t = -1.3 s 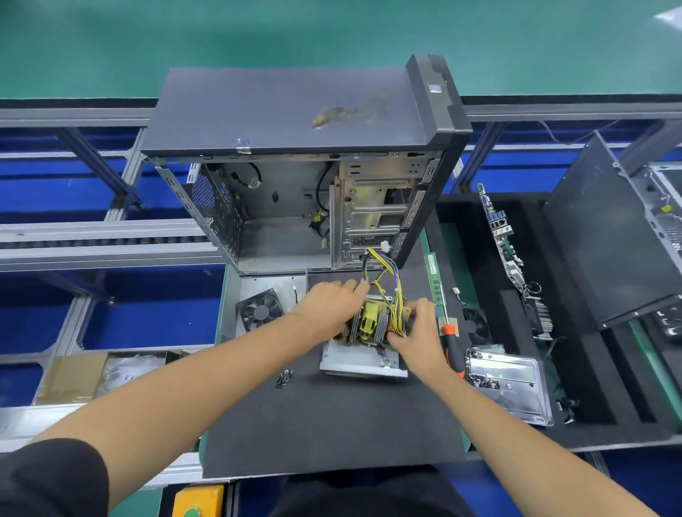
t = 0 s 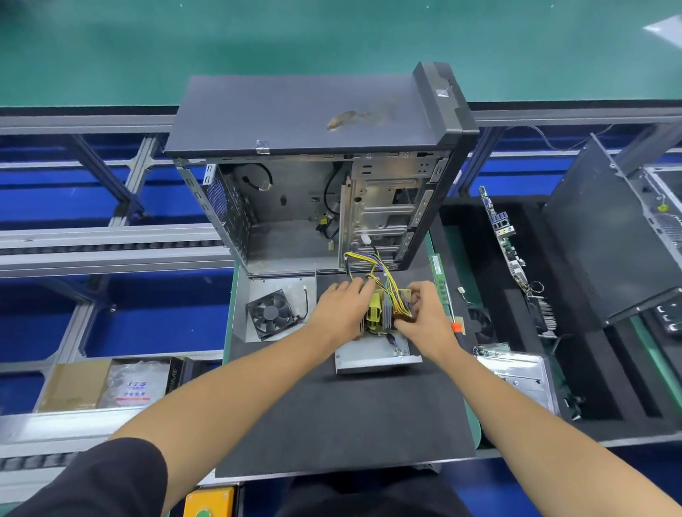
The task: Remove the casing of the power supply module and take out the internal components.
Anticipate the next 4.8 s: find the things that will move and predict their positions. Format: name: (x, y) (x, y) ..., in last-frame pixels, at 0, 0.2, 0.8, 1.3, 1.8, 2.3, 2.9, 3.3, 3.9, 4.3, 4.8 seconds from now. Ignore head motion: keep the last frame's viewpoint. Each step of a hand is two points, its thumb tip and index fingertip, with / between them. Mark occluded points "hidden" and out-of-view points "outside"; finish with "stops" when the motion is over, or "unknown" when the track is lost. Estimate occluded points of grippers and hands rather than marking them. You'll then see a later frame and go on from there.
opened power supply unit with circuit board and yellow wires: (375, 317) (369, 308) (368, 304) (366, 305) (365, 310) (357, 309) stops
orange and black screwdriver: (456, 325) (451, 326) (436, 328) (418, 325) (431, 317) (379, 304) (205, 391) outside outside outside outside
left hand: (350, 332)/(364, 292) (339, 312)/(361, 280) (334, 305)/(359, 280) (349, 324)/(358, 274) (352, 323)/(356, 271) (379, 337)/(364, 321) (230, 390)/(221, 381) outside outside outside outside/(186, 515)
right hand: (398, 323)/(406, 293) (426, 306)/(441, 285) (438, 328)/(441, 321) (418, 322)/(419, 318) (429, 318)/(431, 315) (378, 304)/(387, 299) (271, 387)/(263, 366) outside outside outside outside

